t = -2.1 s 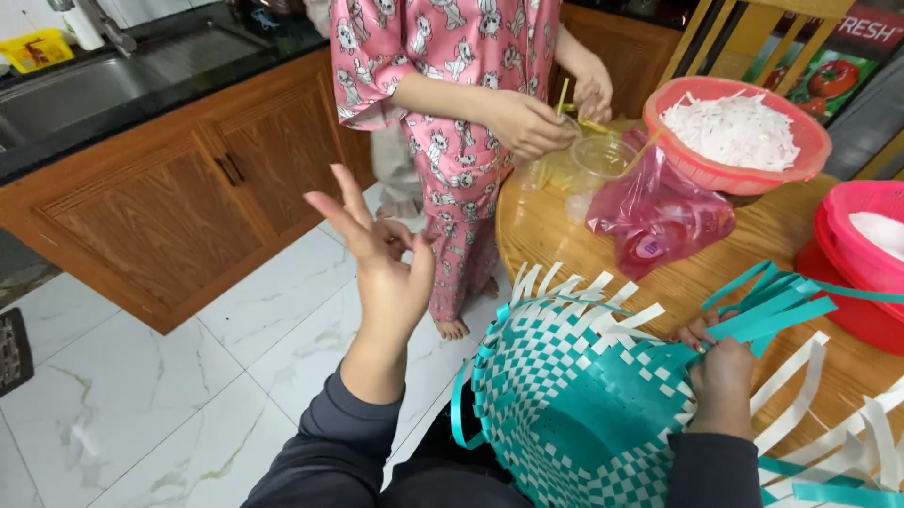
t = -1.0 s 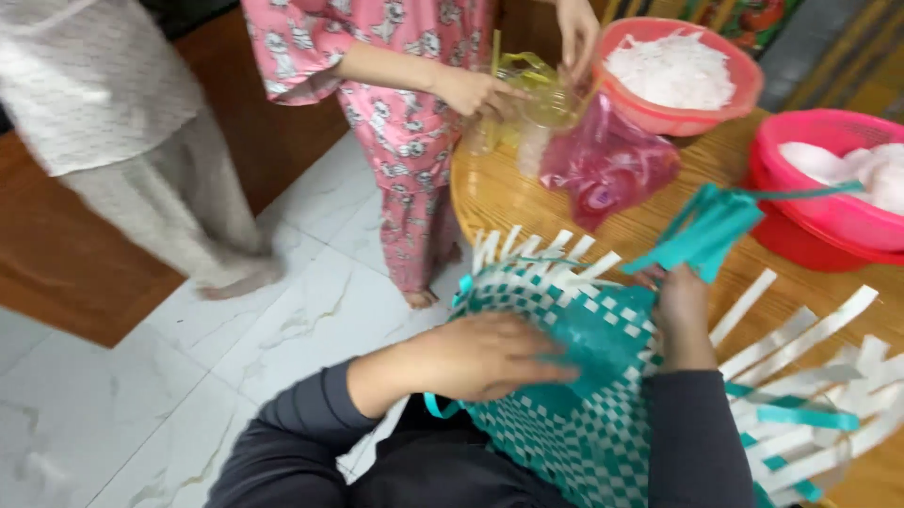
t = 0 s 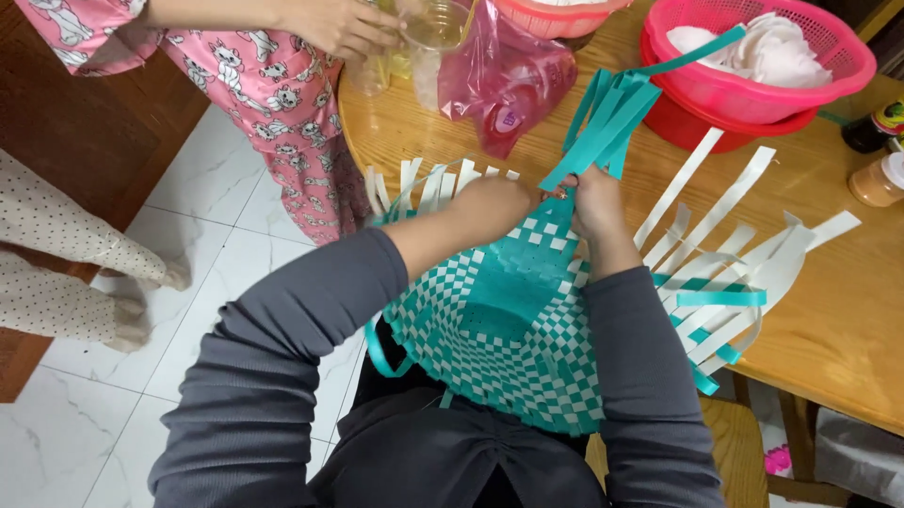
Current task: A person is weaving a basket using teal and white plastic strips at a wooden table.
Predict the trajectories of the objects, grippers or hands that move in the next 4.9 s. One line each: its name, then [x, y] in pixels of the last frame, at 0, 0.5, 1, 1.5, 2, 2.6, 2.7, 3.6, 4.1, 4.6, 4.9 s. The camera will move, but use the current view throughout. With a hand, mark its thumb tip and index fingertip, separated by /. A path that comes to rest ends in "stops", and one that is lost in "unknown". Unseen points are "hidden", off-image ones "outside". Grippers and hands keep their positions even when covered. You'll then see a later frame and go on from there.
left hand: [515, 202]/[512, 213] [507, 197]/[504, 203] [500, 185]/[500, 194] [471, 194]/[479, 199] [469, 192]/[475, 195] [484, 183]/[482, 186] [481, 183]/[481, 187] [490, 186]/[490, 186] [496, 188]/[497, 189] [504, 190]/[504, 194] [503, 192]/[508, 198]
right hand: [560, 163]/[573, 185] [569, 164]/[580, 183] [569, 165]/[574, 182] [558, 167]/[560, 187] [557, 168]/[556, 189] [562, 162]/[558, 185] [562, 164]/[558, 186] [556, 164]/[555, 193] [564, 163]/[564, 188] [559, 164]/[555, 185] [559, 165]/[552, 184]

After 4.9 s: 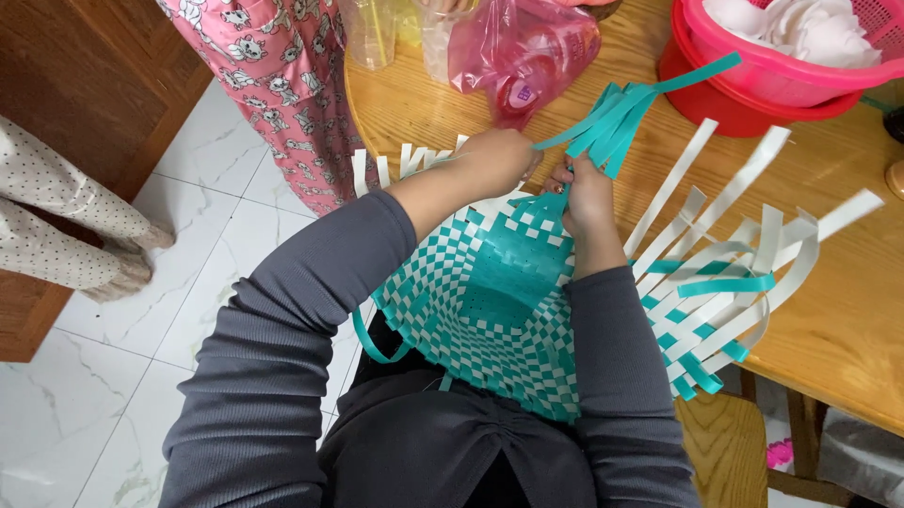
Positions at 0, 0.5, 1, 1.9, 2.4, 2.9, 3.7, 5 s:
left hand: [515, 172]/[519, 179] [498, 168]/[498, 171] [514, 155]/[510, 164] [571, 191]/[563, 195] [585, 188]/[570, 198] [582, 187]/[571, 195] [583, 189]/[568, 201] [561, 186]/[566, 179]
right hand: [575, 146]/[567, 166] [573, 141]/[562, 170] [564, 133]/[549, 169] [572, 165]/[561, 178] [589, 217]/[582, 218] [591, 234]/[592, 234] [581, 218]/[577, 222] [534, 175]/[547, 156]

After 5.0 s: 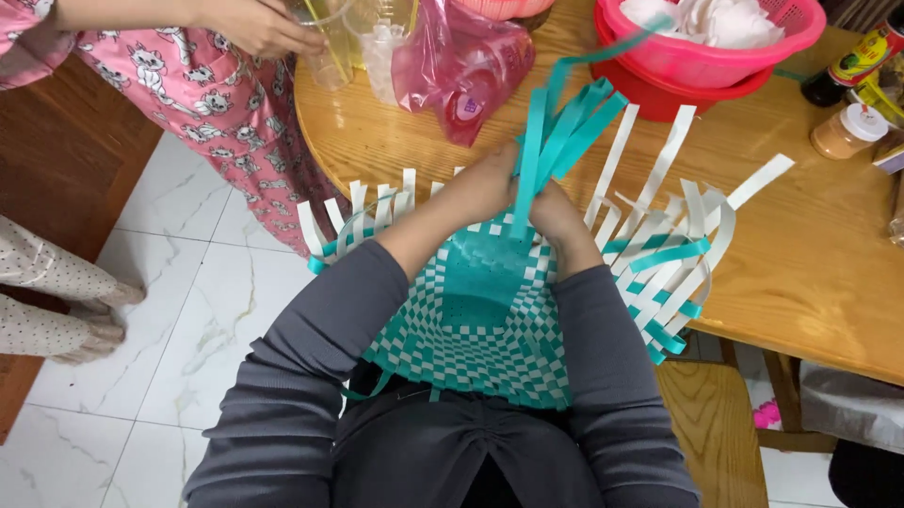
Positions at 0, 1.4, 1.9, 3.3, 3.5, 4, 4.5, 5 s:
left hand: [521, 190]/[525, 183] [476, 186]/[477, 192] [474, 182]/[471, 191] [486, 183]/[479, 193] [478, 175]/[476, 184] [469, 243]/[462, 240] [477, 216]/[476, 223] [486, 214]/[485, 221]
right hand: [495, 184]/[505, 164] [504, 185]/[511, 181] [507, 184]/[528, 176] [503, 186]/[515, 179] [515, 189]/[531, 185] [536, 196]/[554, 183] [518, 184]/[534, 181] [512, 183]/[526, 182]

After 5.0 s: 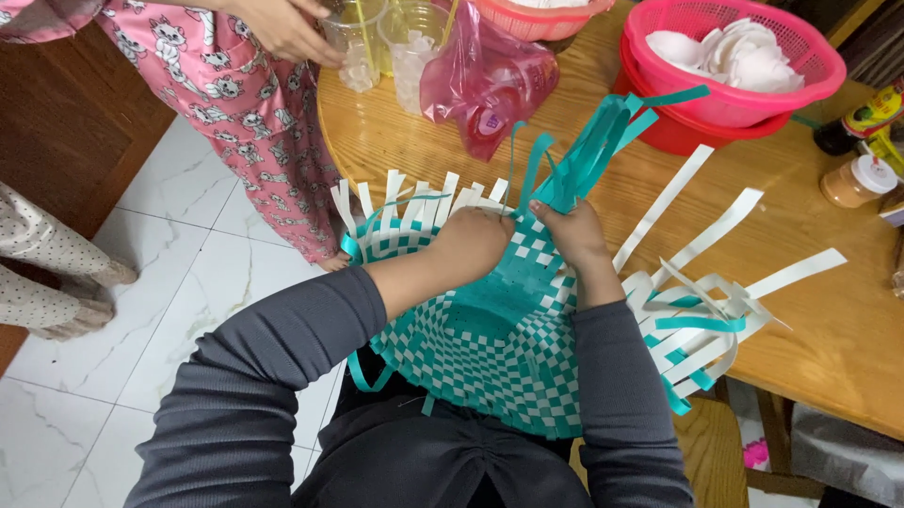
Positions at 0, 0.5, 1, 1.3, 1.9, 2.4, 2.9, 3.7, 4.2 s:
left hand: [495, 229]/[494, 236] [514, 227]/[521, 222] [509, 226]/[523, 215] [513, 227]/[523, 214] [511, 220]/[511, 223] [506, 220]/[506, 231] [512, 230]/[560, 215] [477, 423]/[511, 408] [483, 426]/[516, 420]
right hand: [526, 201]/[538, 200] [529, 199]/[542, 195] [520, 199]/[534, 195] [523, 197]/[539, 189] [523, 196]/[537, 185] [525, 194]/[536, 188] [538, 201]/[539, 196] [546, 205]/[547, 200] [549, 205]/[549, 200]

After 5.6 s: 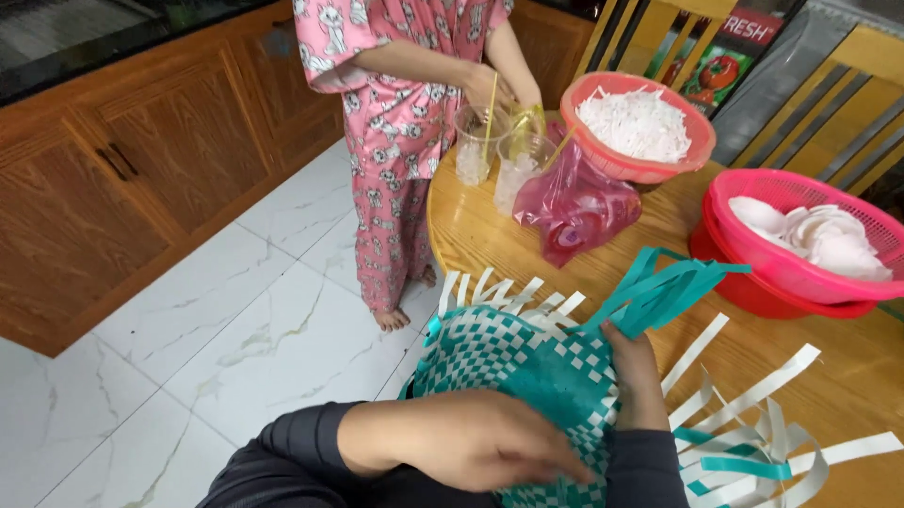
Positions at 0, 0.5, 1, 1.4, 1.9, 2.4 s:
teal and white woven basket: [530, 395] [532, 412] [525, 381] [530, 385] [529, 417] [523, 418]

